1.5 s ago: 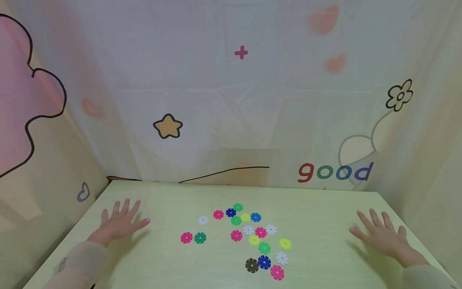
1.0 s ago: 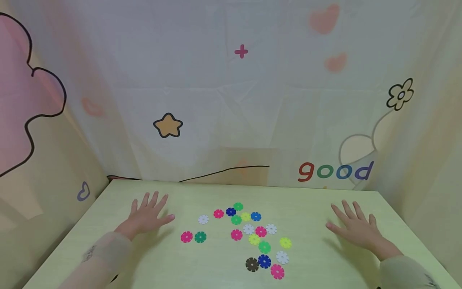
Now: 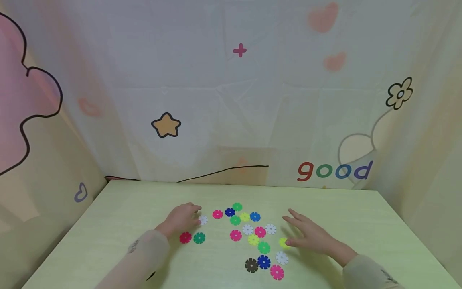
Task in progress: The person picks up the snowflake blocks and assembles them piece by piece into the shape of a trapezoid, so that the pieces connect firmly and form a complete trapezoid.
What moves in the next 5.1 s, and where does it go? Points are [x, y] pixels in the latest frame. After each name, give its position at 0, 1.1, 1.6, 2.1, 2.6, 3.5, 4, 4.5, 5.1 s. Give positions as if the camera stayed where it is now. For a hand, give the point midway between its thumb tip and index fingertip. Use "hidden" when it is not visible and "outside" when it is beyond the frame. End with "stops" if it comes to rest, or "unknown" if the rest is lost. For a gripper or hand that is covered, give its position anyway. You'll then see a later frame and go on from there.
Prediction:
white snowflake block: [203, 220] [204, 220] [202, 220] [204, 218] [220, 226] [237, 239] [237, 242] [237, 248] [237, 248]
yellow snowflake block: [284, 242] [285, 242] [288, 241] [282, 234] [261, 238] [248, 242] [247, 244] [246, 250] [247, 248]
left hand: [207, 212] [208, 216] [207, 215] [208, 212] [224, 222] [239, 233] [241, 237] [241, 241] [244, 240]
right hand: [282, 223] [281, 235] [286, 235] [278, 224] [260, 227] [249, 231] [248, 233] [247, 239] [248, 237]

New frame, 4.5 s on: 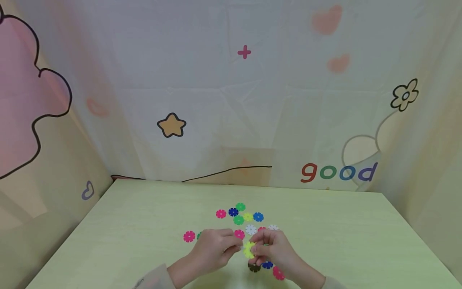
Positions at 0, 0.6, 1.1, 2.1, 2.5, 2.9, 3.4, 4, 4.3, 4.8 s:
white snowflake block: [240, 246] [240, 247] [236, 250] [225, 249] [225, 250] [225, 251] [228, 249] [230, 247] stops
yellow snowflake block: [249, 250] [250, 248] [249, 250] [237, 250] [237, 251] [239, 251] [241, 249] stops
pink snowflake block: [279, 273] [279, 273] [279, 273] [279, 272] [279, 272] [282, 271] [270, 251] [256, 249] stops
right hand: [250, 238] [251, 236] [251, 235] [274, 262] [277, 264] [279, 262] [269, 242] [258, 241] [256, 241] [253, 244]

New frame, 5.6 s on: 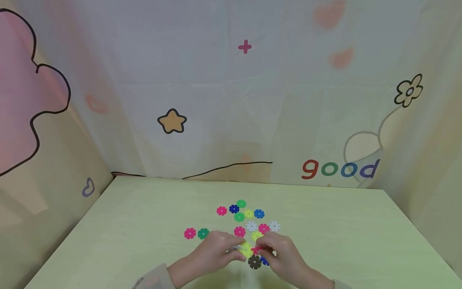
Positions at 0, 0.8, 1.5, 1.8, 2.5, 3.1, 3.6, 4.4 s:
white snowflake block: [236, 248] [234, 254] hidden hidden [225, 253] hidden hidden hidden
yellow snowflake block: [246, 250] [244, 250] [234, 249] [234, 250] [235, 251] [239, 247] stops
pink snowflake block: [256, 250] [255, 246] [245, 248] [245, 248] [246, 249] [250, 244] stops
white snowflake block: [286, 256] [286, 256] [286, 256] [286, 256] [289, 255] [280, 239] [268, 243] [262, 244]
right hand: [257, 243] [253, 241] [282, 239] [282, 246] [286, 246] [277, 229] [265, 231] [262, 231]

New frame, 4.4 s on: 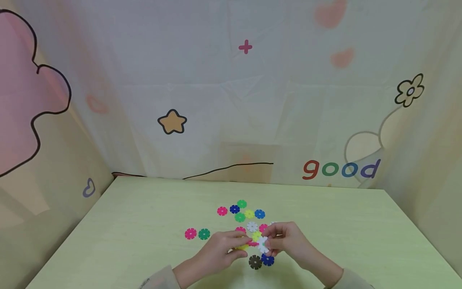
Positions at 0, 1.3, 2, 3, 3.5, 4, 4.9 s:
yellow snowflake block: [243, 247] [236, 252] [220, 241] [221, 241] [222, 241] [226, 242] [228, 245]
pink snowflake block: [253, 243] [246, 248] [229, 239] [230, 239] [231, 239] [235, 239] [238, 243]
white snowflake block: [263, 245] [255, 249] [238, 239] [240, 240] [241, 239] [245, 240] [248, 244]
light green snowflake block: [268, 244] [268, 244] [268, 244] [272, 243] [277, 228] [263, 236] [259, 244]
left hand: [252, 240] [255, 243] [239, 235] [240, 235] [241, 235] [246, 235] [247, 239]
right hand: [263, 231] [256, 236] [268, 229] [270, 237] [274, 222] [261, 228] [258, 239]

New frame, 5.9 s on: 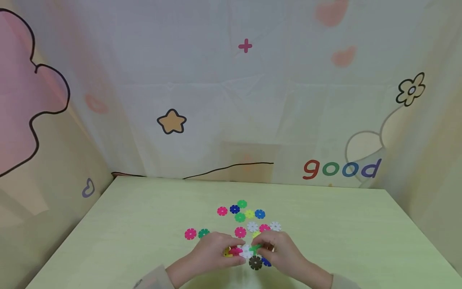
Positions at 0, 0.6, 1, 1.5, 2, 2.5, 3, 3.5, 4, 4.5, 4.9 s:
white snowflake block: hidden hidden hidden hidden hidden [210, 264] [213, 263] [215, 264] [219, 267] stops
yellow snowflake block: [227, 252] [222, 247] [221, 245] [220, 245] [220, 244] [217, 257] [218, 255] [220, 255] [225, 256] stops
pink snowflake block: [236, 251] [227, 244] [227, 243] [226, 243] [225, 242] [225, 248] [227, 247] [228, 246] [232, 249] stops
white snowflake block: [246, 251] [237, 244] [236, 243] [236, 243] [234, 241] [234, 238] [233, 233] [234, 233] [236, 236] stops
light green snowflake block: [255, 249] [247, 240] [246, 239] [245, 239] [244, 237] [240, 230] [238, 225] [237, 225] [240, 227] stops
white snowflake block: hidden [275, 227] [275, 227] [275, 226] [279, 229] [283, 231] [280, 227] [269, 229] [259, 233] [255, 233] [254, 233]
left hand: [249, 245] [243, 239] [243, 237] [244, 236] [242, 235] [240, 231] [239, 228] [240, 220] [244, 221] stops
right hand: [254, 242] [269, 222] [275, 218] [273, 221] [277, 223] [281, 224] [277, 219] [268, 220] [259, 225] [255, 226] [255, 226]

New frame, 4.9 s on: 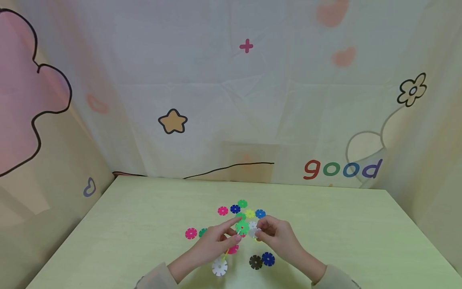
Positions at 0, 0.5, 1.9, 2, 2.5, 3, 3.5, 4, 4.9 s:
white snowflake block: [219, 267] [214, 264] [222, 282] [223, 282] [212, 277] [209, 275] stops
yellow snowflake block: [225, 256] hidden [228, 270] [228, 270] [218, 265] [214, 262] stops
pink snowflake block: [232, 249] [230, 250] [235, 260] [236, 261] [226, 255] [221, 253] stops
light green snowflake block: [242, 227] [244, 230] [245, 238] [246, 238] [235, 235] [230, 232] stops
white snowflake block: [254, 233] [255, 231] [255, 235] [255, 235] [245, 233] [240, 230] stops
pink snowflake block: [265, 229] [265, 229] [265, 229] [265, 229] [265, 229] [265, 229] [265, 229] [270, 235] [277, 233]
left hand: [245, 221] [245, 225] [251, 229] [251, 229] [244, 225] [238, 222] stops
right hand: [255, 225] [256, 225] [253, 232] [253, 231] [258, 224] [266, 222] [262, 225] [266, 230] [275, 227]

